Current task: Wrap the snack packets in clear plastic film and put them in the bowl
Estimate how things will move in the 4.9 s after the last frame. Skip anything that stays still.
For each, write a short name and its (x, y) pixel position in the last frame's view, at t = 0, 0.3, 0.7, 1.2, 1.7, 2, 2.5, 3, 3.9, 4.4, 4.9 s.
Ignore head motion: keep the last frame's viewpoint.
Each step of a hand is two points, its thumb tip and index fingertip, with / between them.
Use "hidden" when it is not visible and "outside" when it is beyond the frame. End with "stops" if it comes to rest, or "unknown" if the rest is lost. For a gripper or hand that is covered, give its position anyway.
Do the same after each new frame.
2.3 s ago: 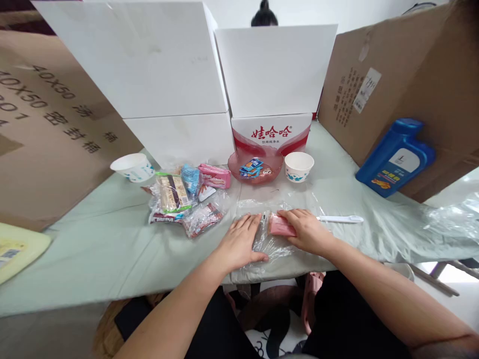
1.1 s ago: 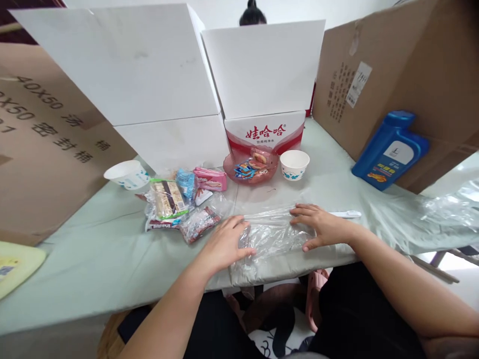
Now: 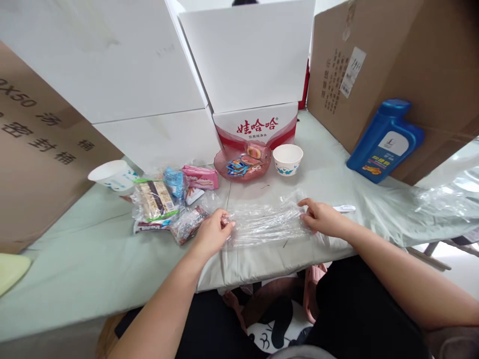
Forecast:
clear plastic film: (266, 221) (265, 220) (264, 216) (269, 225) (268, 220) (271, 217) (271, 221) (270, 219) (264, 213) (270, 213) (285, 250)
left hand: (232, 223)/(228, 219) (231, 219)/(231, 217) (227, 216)/(228, 217) (235, 222)/(237, 220) (263, 243)/(273, 233) (262, 243)/(261, 219) (261, 241)/(257, 216) (246, 248)/(247, 233) (226, 225)/(227, 223) (241, 225)/(245, 220) (277, 269)/(287, 244)
right hand: (302, 217)/(297, 209) (298, 206)/(294, 200) (302, 202)/(295, 199) (304, 208)/(301, 209) (300, 198)/(294, 197) (308, 188)/(302, 187) (290, 213)/(290, 200) (308, 222)/(299, 224) (295, 198)/(297, 198) (297, 200)/(299, 201) (323, 239)/(290, 252)

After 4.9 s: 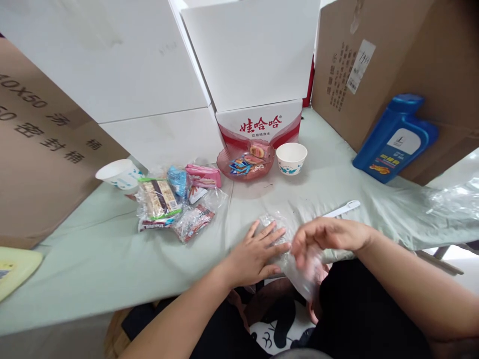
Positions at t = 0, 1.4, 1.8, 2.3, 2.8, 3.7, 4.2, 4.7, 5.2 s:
clear plastic film: (288, 251) (279, 235) (280, 231) (282, 227) (281, 229) hidden hidden hidden hidden
red and brown snack packet: (194, 221) (194, 221) (194, 221) (194, 221) (194, 221) (184, 228) (198, 219) (260, 222) (256, 230)
clear plastic film: (204, 212) (204, 212) (204, 212) (204, 212) (204, 212) (203, 208) (192, 208) (261, 213) (258, 226)
white utility knife: (341, 210) (341, 210) (341, 210) (341, 210) (341, 210) (341, 210) (332, 218) (292, 212) (313, 210)
left hand: (280, 270)/(290, 245) (268, 244)/(274, 240) (269, 250)/(279, 246) (272, 253)/(282, 241) (264, 240)/(270, 237) (225, 216)/(223, 210) (199, 221)/(205, 213) (263, 227)/(268, 226) (257, 235)/(256, 217)
right hand: (329, 242)/(293, 254) (294, 261)/(286, 255) (285, 220)/(281, 220) (289, 211)/(286, 210) (288, 226)/(283, 234) (283, 166)/(285, 161) (332, 215)/(323, 206) (293, 214)/(286, 209) (271, 230)/(264, 225)

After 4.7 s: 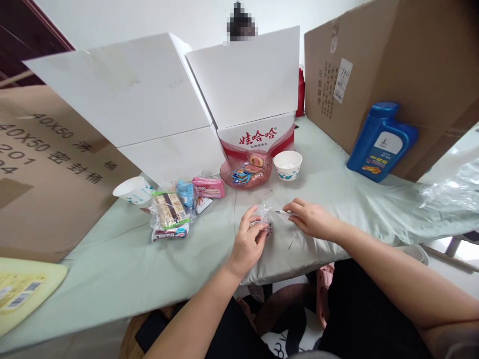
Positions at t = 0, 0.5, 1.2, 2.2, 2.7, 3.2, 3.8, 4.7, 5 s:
red and brown snack packet: (260, 224) (258, 232) (275, 227) (280, 231) (283, 232) (277, 232) (265, 233) (256, 160) (256, 160)
clear plastic film: (261, 216) (259, 228) (268, 226) (273, 231) (269, 222) (258, 237) (263, 241) (265, 252) (268, 240)
white utility knife: (286, 212) (298, 211) (324, 208) stops
left hand: (264, 229)/(268, 229) (259, 238)/(257, 221) (252, 224)/(252, 220) (266, 245)/(272, 244) (267, 245)/(275, 233) (275, 304)/(278, 297) (257, 268)/(255, 261) (257, 272)/(254, 257) (258, 265)/(257, 229)
right hand: (291, 216)/(285, 212) (272, 232)/(265, 228) (288, 215)/(281, 216) (291, 221)/(289, 226) (291, 207)/(283, 206) (287, 229)/(281, 220) (272, 243)/(257, 227) (261, 241)/(243, 223) (287, 233)/(280, 235)

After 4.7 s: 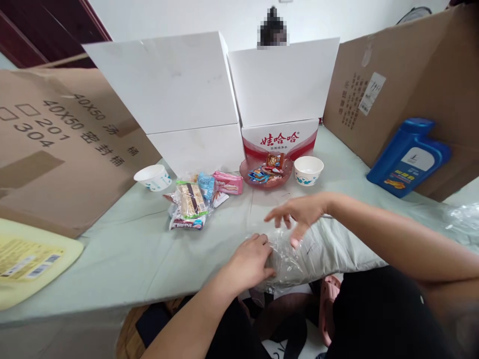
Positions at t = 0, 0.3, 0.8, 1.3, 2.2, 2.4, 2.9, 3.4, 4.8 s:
clear plastic film: (285, 253) (291, 241) (285, 225) (286, 218) (281, 222) (280, 225) (279, 222) (287, 218) (280, 221)
left hand: (274, 273)/(272, 258) (276, 266)/(276, 230) (253, 223)/(242, 210) (254, 238)/(254, 235) (248, 226)/(247, 227) (245, 227)/(246, 228) (244, 218)/(241, 223) (277, 244)/(276, 224) (243, 223)/(243, 221)
right hand: (288, 241)/(266, 222) (311, 237)/(303, 238) (325, 230)/(326, 234) (320, 213)/(316, 220) (314, 217)/(311, 217) (316, 216)/(315, 220) (312, 211)/(313, 209) (318, 208)/(321, 206) (313, 208)/(314, 212)

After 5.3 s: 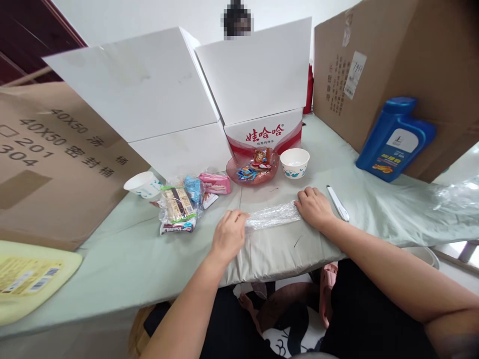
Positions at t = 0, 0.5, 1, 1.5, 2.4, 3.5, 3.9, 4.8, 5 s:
clear plastic film: (272, 215) (270, 231) (290, 232) (288, 229) (283, 226) (274, 227) (274, 222) (288, 172) (290, 164)
left hand: (240, 223)/(247, 217) (263, 234)/(268, 226) (289, 273)/(299, 256) (288, 271)/(297, 252) (275, 239)/(278, 223) (271, 234)/(270, 225) (276, 237)/(281, 230) (268, 234)/(270, 233) (268, 235)/(269, 232)
right hand: (297, 201)/(300, 200) (300, 222)/(296, 217) (288, 202)/(285, 209) (287, 210)/(283, 203) (283, 212)/(282, 211) (274, 215)/(276, 216) (273, 215)/(276, 214) (291, 177)/(283, 178) (288, 156)/(291, 159)

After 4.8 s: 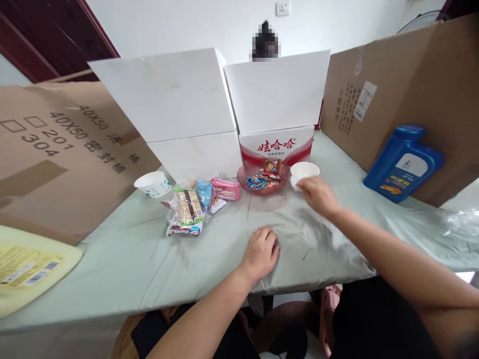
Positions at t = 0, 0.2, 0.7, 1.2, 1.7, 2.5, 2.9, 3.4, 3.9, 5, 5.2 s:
bright pink snack packet: (226, 189) (226, 189) (226, 189) (232, 202) (270, 222) (272, 225) (275, 227) (280, 229) (281, 228) (275, 225) (275, 224)
clear plastic film: (225, 184) (225, 184) (224, 185) (228, 194) (267, 218) (269, 222) (263, 225) (275, 231) (282, 249) (278, 248) (278, 252)
white utility knife: (346, 219) (346, 219) (346, 219) (346, 219) (346, 219) (316, 220) (345, 207) stops
left hand: (275, 245)/(277, 244) (275, 246)/(277, 244) (277, 247)/(278, 241) (254, 229)/(254, 227) (275, 241)/(284, 233) (280, 247)/(290, 244) (258, 227)/(247, 213) (269, 258)/(273, 262) (270, 249)/(269, 253) (269, 258)/(264, 213) (265, 266)/(265, 217)
right hand: (302, 189)/(294, 190) (299, 169)/(301, 172) (230, 193)/(233, 177) (246, 203)/(242, 200) (295, 236)/(278, 228) (287, 228)/(278, 225) (309, 211)/(306, 204) (307, 219)/(302, 220) (304, 244)/(305, 248) (281, 240)/(276, 215) (279, 238)/(276, 214)

